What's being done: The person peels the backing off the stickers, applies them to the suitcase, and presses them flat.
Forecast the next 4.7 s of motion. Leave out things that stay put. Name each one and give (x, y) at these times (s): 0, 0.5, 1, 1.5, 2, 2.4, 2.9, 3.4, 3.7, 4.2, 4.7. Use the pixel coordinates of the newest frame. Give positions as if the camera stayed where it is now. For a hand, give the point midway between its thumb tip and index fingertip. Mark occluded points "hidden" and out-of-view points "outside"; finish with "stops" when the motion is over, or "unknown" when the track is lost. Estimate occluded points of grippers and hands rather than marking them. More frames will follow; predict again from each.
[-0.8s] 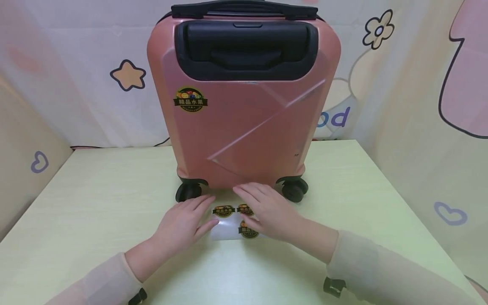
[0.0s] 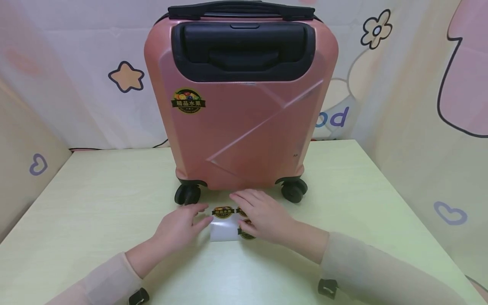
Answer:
round black and gold fruit sticker: (223, 212) (223, 212) (223, 212) (223, 212) (224, 207) (226, 208) (225, 210) (225, 207) (224, 204) (229, 197) (232, 197)
left hand: (216, 208) (214, 208) (215, 210) (223, 214) (228, 213) (229, 214) (227, 214) (223, 215) (223, 214) (223, 216) (218, 212)
right hand: (238, 204) (238, 207) (234, 209) (230, 212) (231, 212) (231, 213) (232, 212) (232, 208) (232, 203) (238, 193) (239, 192)

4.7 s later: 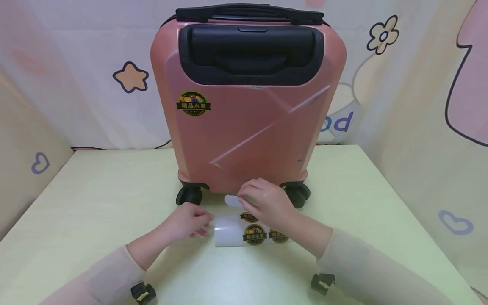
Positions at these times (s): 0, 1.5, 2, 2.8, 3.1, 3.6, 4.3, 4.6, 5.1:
round black and gold fruit sticker: (235, 201) (232, 183) (235, 181) (235, 173) (246, 157) (249, 144) (249, 131) (248, 127) (247, 122)
left hand: (220, 215) (224, 186) (227, 184) (224, 174) (220, 166) (221, 144) (225, 111) (234, 105) (246, 107)
right hand: (242, 196) (246, 179) (248, 181) (251, 175) (261, 162) (265, 150) (264, 137) (264, 134) (264, 129)

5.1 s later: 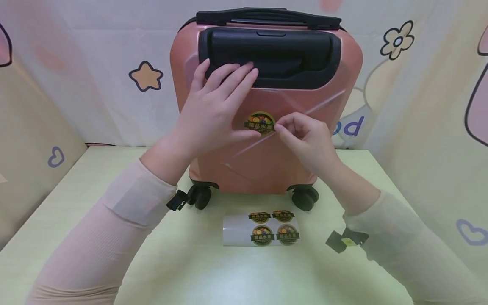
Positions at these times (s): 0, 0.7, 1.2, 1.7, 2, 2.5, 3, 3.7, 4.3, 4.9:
round black and gold fruit sticker: (260, 124) (262, 112) (262, 110) stops
right hand: (277, 131) (278, 121) stops

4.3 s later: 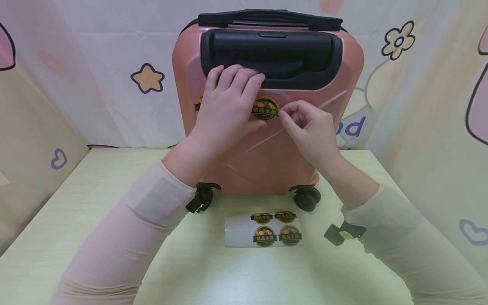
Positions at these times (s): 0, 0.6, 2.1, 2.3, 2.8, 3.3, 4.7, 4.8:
left hand: (265, 103) (262, 94) (267, 99) (267, 102) (266, 95) (269, 101) (260, 86) (261, 87)
right hand: (280, 118) (280, 118) (281, 118) (282, 118) (281, 118) (281, 119) (276, 127) (262, 137)

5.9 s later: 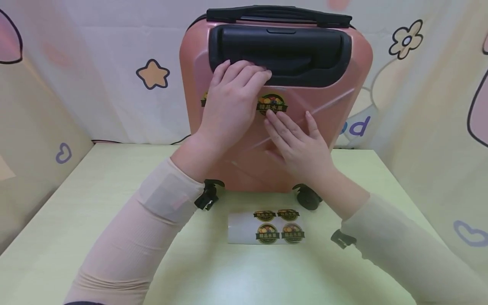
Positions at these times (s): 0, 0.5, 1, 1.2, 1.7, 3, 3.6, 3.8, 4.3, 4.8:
right hand: (267, 137) (278, 133) (254, 133) (255, 132) (272, 128) (273, 120) (257, 129) (265, 121) (255, 136) (269, 133)

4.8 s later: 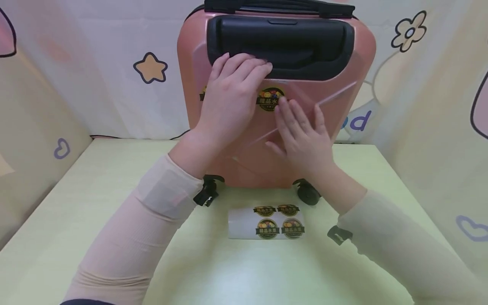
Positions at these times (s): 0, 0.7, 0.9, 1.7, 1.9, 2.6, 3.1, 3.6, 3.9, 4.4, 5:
left hand: (267, 78) (267, 79) (267, 78) (266, 78) (266, 79) (267, 86) (261, 159) (249, 187) (245, 199) (242, 217) (257, 242)
right hand: (270, 128) (276, 131) (258, 133) (262, 116) (268, 115) (259, 145) (260, 182) (269, 201) (271, 208) (271, 221) (270, 224)

